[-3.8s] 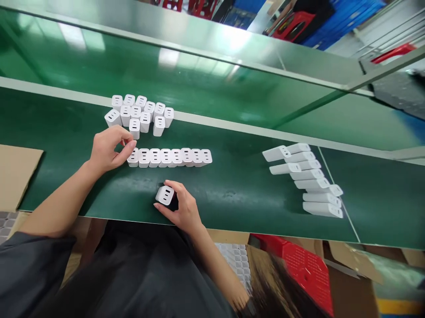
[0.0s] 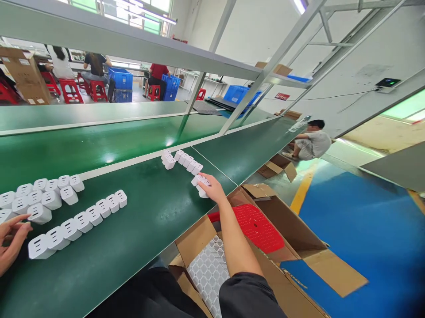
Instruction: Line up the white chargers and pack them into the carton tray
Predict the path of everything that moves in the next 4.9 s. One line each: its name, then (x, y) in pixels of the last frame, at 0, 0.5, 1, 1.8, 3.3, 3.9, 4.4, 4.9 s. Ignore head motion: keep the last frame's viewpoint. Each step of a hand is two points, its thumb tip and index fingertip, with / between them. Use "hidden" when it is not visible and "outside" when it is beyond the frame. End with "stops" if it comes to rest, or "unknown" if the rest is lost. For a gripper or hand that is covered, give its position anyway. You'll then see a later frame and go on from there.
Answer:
small bunch of white chargers: (201, 185) (177, 170) (178, 171) (178, 171) (180, 172) stops
right hand: (199, 181)/(197, 173) (172, 166)/(172, 159) (191, 161)/(192, 156) (172, 154)/(172, 151) (179, 179)/(189, 163) (185, 175)/(192, 163) (180, 175)/(190, 163) (180, 175)/(190, 163)

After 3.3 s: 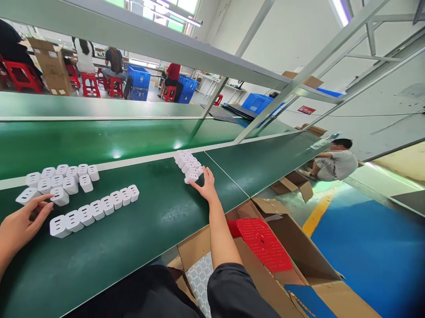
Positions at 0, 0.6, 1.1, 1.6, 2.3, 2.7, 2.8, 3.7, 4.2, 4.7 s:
left hand: (49, 206)/(50, 197) (50, 205)/(50, 196) (51, 201)/(57, 191) (51, 203)/(58, 189) (55, 206)/(57, 201) (78, 232)/(78, 209) (81, 233)/(81, 209) (83, 227)/(87, 209) (84, 226)/(90, 204) (85, 226)/(89, 205)
right hand: (190, 182)/(202, 167) (196, 179)/(205, 168) (191, 178)/(203, 167) (192, 178)/(203, 167) (197, 176)/(207, 166) (125, 208)/(116, 187) (124, 209)/(116, 189) (126, 206)/(121, 192) (126, 205)/(121, 192) (124, 205)/(119, 204)

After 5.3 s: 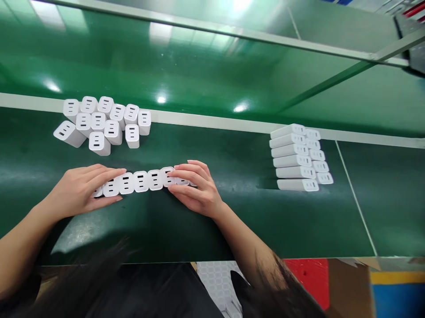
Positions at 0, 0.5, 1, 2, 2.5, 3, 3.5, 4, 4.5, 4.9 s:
row of four white chargers: (118, 184) (120, 184) (110, 187) (130, 184) (120, 190) outside outside outside outside outside
row of four white chargers: (173, 178) (177, 177) (174, 177) (176, 178) (173, 185) (142, 274) hidden hidden hidden hidden
left hand: (118, 197)/(126, 171) (118, 195)/(126, 172) (71, 209)/(107, 161) (135, 204)/(132, 167) (123, 196)/(121, 172) (13, 307)/(79, 276) outside outside outside outside
right hand: (174, 186)/(170, 189) (202, 159)/(191, 159) (191, 163)/(184, 162) (188, 168)/(180, 165) (186, 175)/(180, 165) outside outside outside outside outside

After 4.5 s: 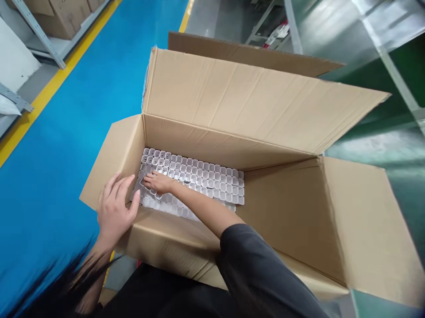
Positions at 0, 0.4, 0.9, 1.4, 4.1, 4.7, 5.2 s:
row of four white chargers: (151, 187) (146, 181) (146, 181) (153, 178) hidden hidden hidden
right hand: (156, 192)/(144, 184) (149, 182)/(142, 181) (143, 185)/(143, 182) (152, 174)/(146, 173) outside unknown

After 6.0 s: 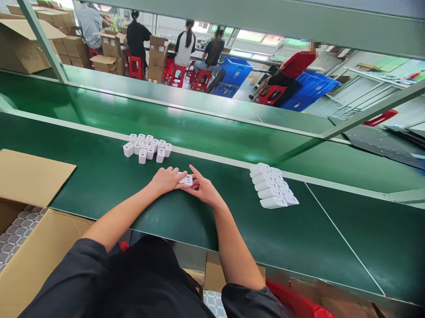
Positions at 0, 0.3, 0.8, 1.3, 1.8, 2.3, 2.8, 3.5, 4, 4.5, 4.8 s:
row of four white chargers: (185, 180) (177, 179) (64, 211) outside outside outside outside outside outside hidden hidden
left hand: (186, 186)/(185, 173) (178, 185)/(177, 171) (38, 189)/(79, 191) outside outside outside outside outside outside unknown
right hand: (185, 188)/(188, 165) (178, 188)/(181, 163) (61, 225)/(37, 202) outside outside outside outside outside outside outside (122, 188)/(119, 178)

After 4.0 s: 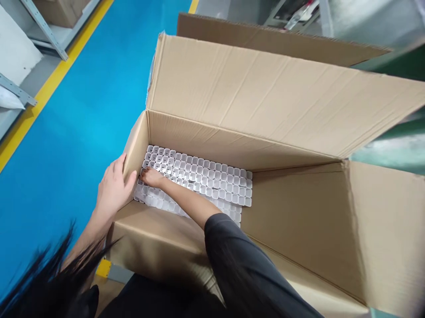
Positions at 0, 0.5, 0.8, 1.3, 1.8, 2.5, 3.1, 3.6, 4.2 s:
right hand: (144, 184)/(144, 180) (305, 274)/(281, 246) unknown

